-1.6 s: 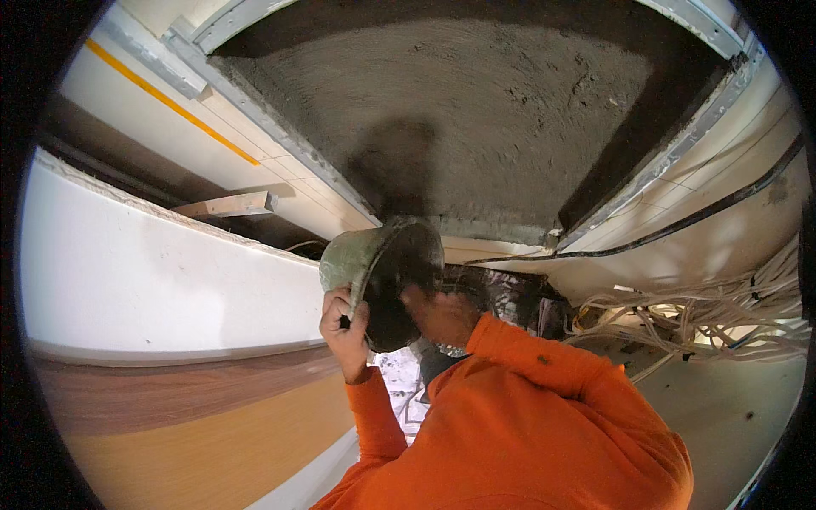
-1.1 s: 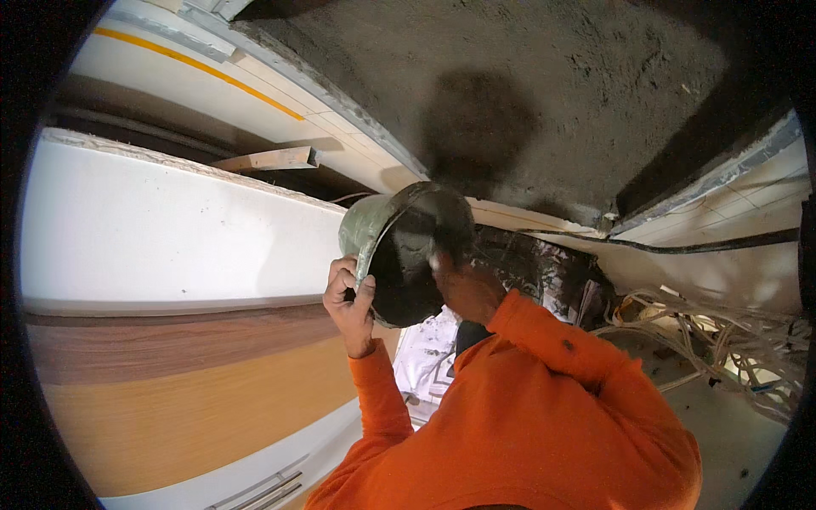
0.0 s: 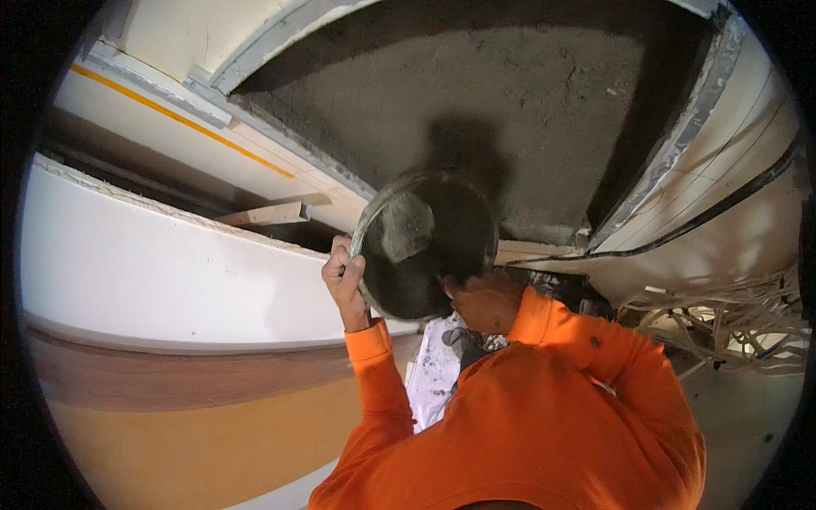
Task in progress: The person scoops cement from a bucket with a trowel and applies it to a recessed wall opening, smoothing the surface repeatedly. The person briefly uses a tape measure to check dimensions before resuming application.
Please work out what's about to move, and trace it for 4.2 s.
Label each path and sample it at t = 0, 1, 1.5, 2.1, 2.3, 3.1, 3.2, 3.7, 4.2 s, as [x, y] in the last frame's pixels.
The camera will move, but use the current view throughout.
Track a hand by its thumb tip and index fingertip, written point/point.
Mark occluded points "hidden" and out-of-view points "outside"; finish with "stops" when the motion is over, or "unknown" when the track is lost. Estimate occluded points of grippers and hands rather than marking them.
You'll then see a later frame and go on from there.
green cement bucket: [425, 245] [425, 245] [429, 248] [427, 241] [412, 240] [438, 332] stops
wooden-handled trowel: [431, 263] [452, 264] [470, 248] [429, 263] [439, 262] [344, 88] [347, 83] [371, 92] [358, 72]
left hand: [362, 261]/[355, 277] [382, 261]/[370, 277] [401, 260]/[379, 271] [361, 264]/[360, 276] [352, 264]/[357, 273] [409, 354]/[413, 354] [409, 359]/[414, 362] [411, 357]/[415, 365] [409, 351]/[412, 361]
right hand: [457, 296]/[451, 266] [479, 285]/[480, 270] [495, 271]/[485, 257] [453, 296]/[449, 269] [456, 294]/[460, 261] [368, 109]/[358, 99] [370, 90]/[355, 89] [393, 121]/[387, 107] [375, 85]/[389, 93]

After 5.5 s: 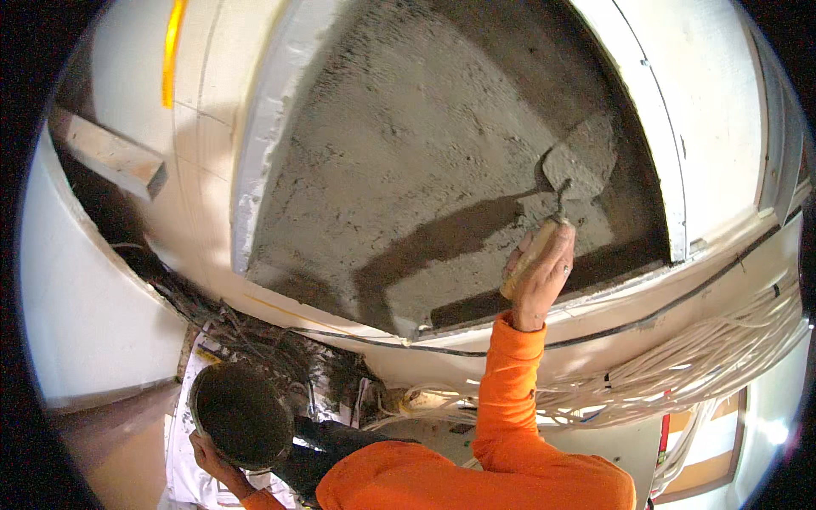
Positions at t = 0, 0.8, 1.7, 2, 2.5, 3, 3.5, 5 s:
green cement bucket: [241, 414] [246, 409] [247, 385] [253, 409] [252, 423] [295, 466] [304, 509] outside
wooden-handled trowel: [562, 200] [468, 241] [327, 376] [261, 440] [263, 441] [299, 481] outside outside
left hand: [202, 432]/[209, 434] [203, 422]/[209, 434] [215, 397]/[212, 390] [206, 407]/[206, 401] [225, 400]/[220, 388] [268, 433]/[266, 419] [291, 481]/[292, 467] [293, 483]/[296, 481]
right hand: [561, 229]/[538, 232] [460, 260]/[453, 263] [324, 394]/[329, 386] [271, 453]/[271, 438] outside outside outside outside

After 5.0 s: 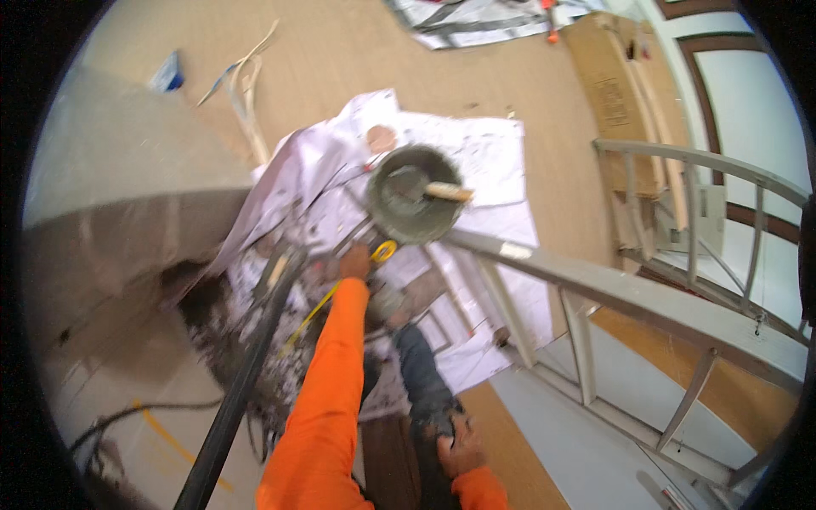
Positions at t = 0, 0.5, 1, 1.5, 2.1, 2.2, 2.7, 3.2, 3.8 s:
yellow tape measure: [384, 251] [370, 246] [377, 254] [357, 492] hidden outside outside hidden hidden
left hand: [366, 254]/[361, 247] [325, 321]/[313, 307] [305, 332]/[304, 322] outside outside outside outside outside unknown
right hand: [445, 436]/[453, 413] [400, 349]/[408, 331] [384, 268]/[369, 241] [344, 390]/[318, 350] outside outside unknown

